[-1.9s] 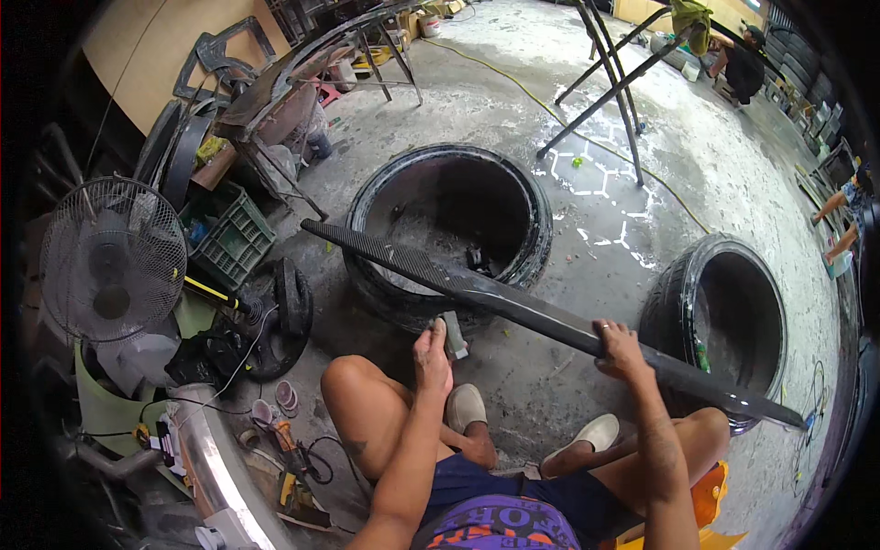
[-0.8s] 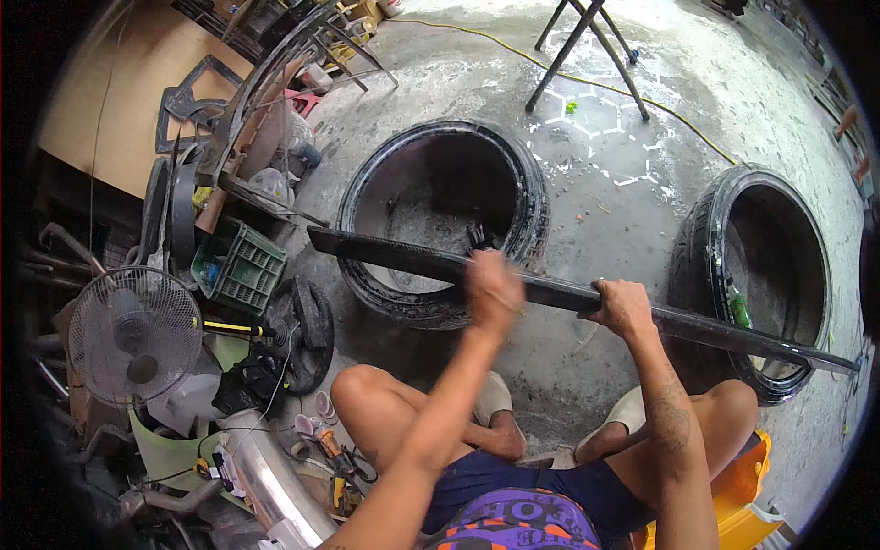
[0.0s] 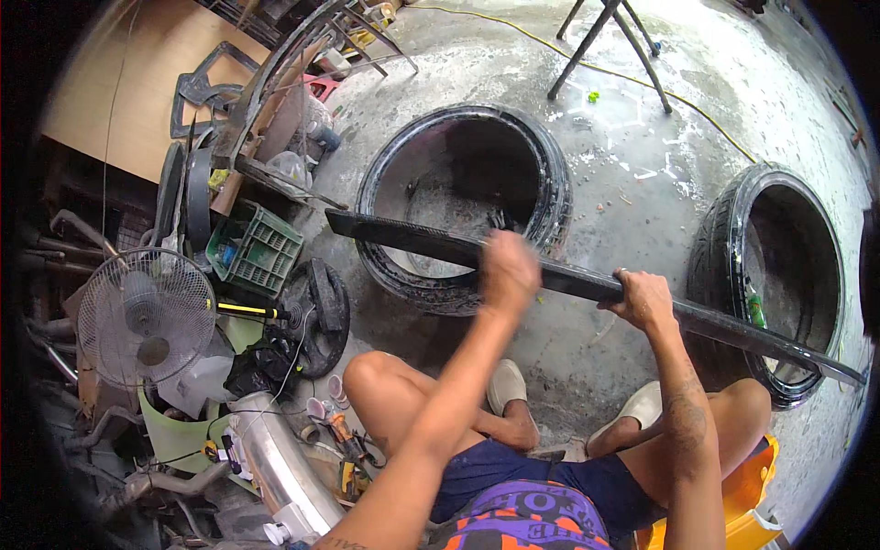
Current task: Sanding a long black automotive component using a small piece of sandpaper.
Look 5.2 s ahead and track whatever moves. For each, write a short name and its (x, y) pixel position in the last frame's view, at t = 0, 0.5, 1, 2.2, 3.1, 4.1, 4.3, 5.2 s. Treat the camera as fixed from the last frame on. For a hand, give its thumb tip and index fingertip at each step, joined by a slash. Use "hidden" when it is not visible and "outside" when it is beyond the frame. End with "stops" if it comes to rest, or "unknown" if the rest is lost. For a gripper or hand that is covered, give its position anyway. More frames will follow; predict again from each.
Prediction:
long black carbon-fiber spoiler: (591, 286) (588, 284) (570, 292) (567, 303) (552, 300) (573, 253) (568, 260) (592, 269)
small gray-green sandpaper block: (451, 231) (439, 231) (437, 261) (528, 299) (469, 284) (458, 318) (446, 325) (408, 305)
left hand: (524, 246)/(514, 247) (453, 227)/(437, 218) (457, 260)/(444, 250) (532, 301)/(523, 284) (471, 284)/(460, 275) (461, 312)/(449, 301) (452, 321)/(443, 309) (412, 285)/(423, 283)
right hand: (604, 307)/(619, 283) (590, 301)/(597, 266) (579, 311)/(580, 271) (586, 317)/(581, 282) (568, 317)/(562, 281) (591, 277)/(583, 244) (592, 283)/(578, 242) (427, 469)/(429, 457)

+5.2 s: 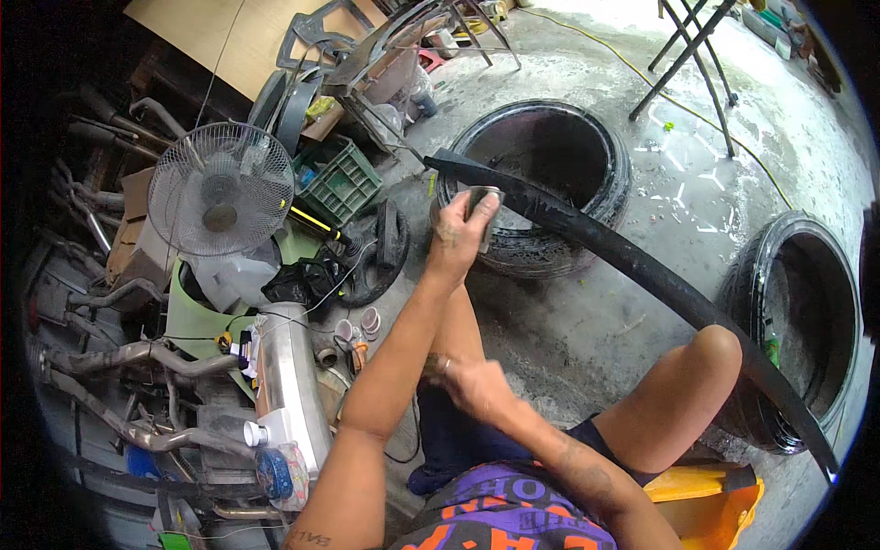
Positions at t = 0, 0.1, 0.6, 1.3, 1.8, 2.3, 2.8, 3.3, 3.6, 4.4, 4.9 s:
long black carbon-fiber spoiler: (639, 265) (639, 265) (639, 265) (639, 265) (622, 255) (614, 269) (635, 278) (594, 258) (594, 255) (626, 253) (619, 269)
small gray-green sandpaper block: (483, 213) (507, 215) (536, 340) (538, 330) (513, 339) (502, 268) hidden hidden hidden hidden hidden
left hand: (492, 196)/(499, 202) (518, 209)/(516, 211) (542, 324)/(547, 331) (544, 323)/(548, 328) (515, 329)/(519, 328) (509, 263)/(504, 253) (595, 237)/(588, 223) (638, 278)/(638, 255) (600, 239)/(593, 220) (579, 209)/(564, 193) (540, 203)/(531, 194)
right hand: (441, 384)/(447, 374) (455, 362)/(463, 354) (620, 443)/(639, 433) (645, 417)/(654, 421) (669, 305)/(677, 266) (659, 307)/(652, 274) (652, 305)/(671, 295) (653, 306)/(665, 291) (675, 306)/(686, 278) (692, 314)/(707, 279) (657, 307)/(674, 280)

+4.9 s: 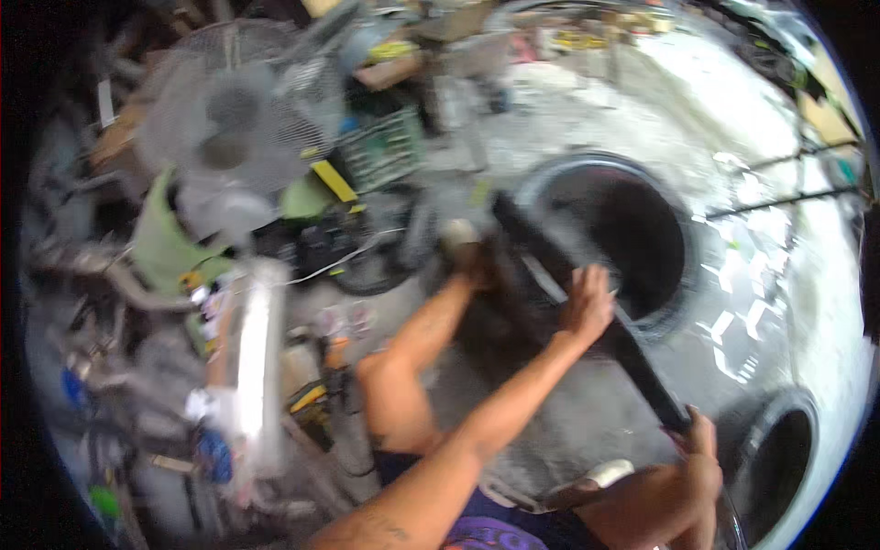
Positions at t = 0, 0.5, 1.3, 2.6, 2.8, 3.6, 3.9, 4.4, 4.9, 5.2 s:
long black carbon-fiber spoiler: (646, 378) (651, 388) (648, 383) (640, 407) (638, 407) (646, 401) (639, 407) (642, 409) (645, 410) (651, 418)
small gray-green sandpaper block: hidden (626, 335) hidden hidden hidden (579, 320) (584, 324) (592, 331) (600, 337) (586, 321)
left hand: (612, 291)/(608, 277) (622, 333)/(627, 319) (635, 351)/(642, 337) (605, 386)/(611, 368) (596, 366)/(599, 354) (585, 325)/(582, 302) (615, 375)/(615, 358) (624, 385)/(623, 375) (609, 343)/(608, 336) (637, 388)/(636, 384)
right hand: (664, 427)/(687, 407) (659, 436)/(676, 416) (657, 432)/(674, 414) (654, 455)/(664, 431) (654, 451)/(663, 429) (656, 452)/(674, 425) (650, 449)/(664, 429) (655, 447)/(666, 430) stops

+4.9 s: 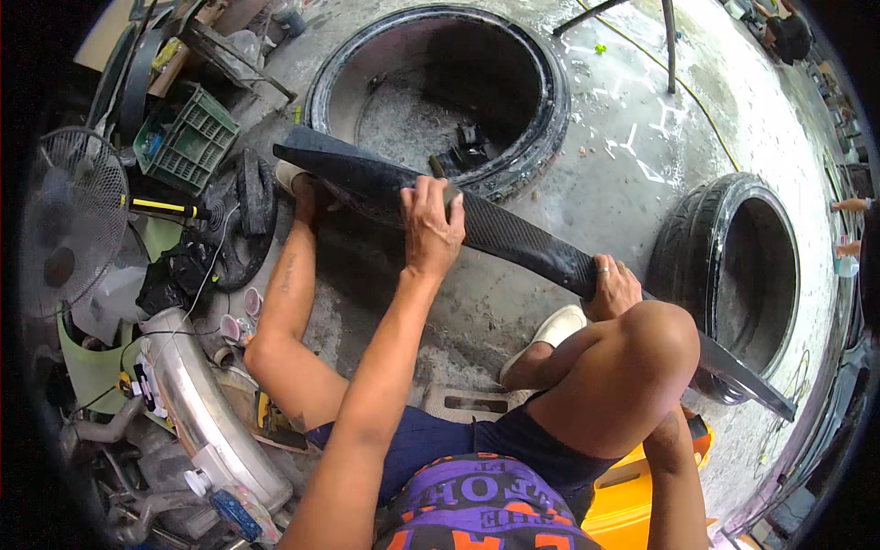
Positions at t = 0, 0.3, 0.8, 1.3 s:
long black carbon-fiber spoiler: (547, 256) (558, 263) (538, 251) (554, 219)
small gray-green sandpaper block: (448, 198) (423, 189) (382, 176) (409, 264)
left hand: (462, 199)/(457, 193) (528, 234)/(525, 230) (392, 171)/(381, 167) (386, 242)/(411, 235)
right hand: (592, 288)/(595, 261) (597, 285)/(597, 267) (589, 286)/(591, 259) (593, 258)/(599, 214)

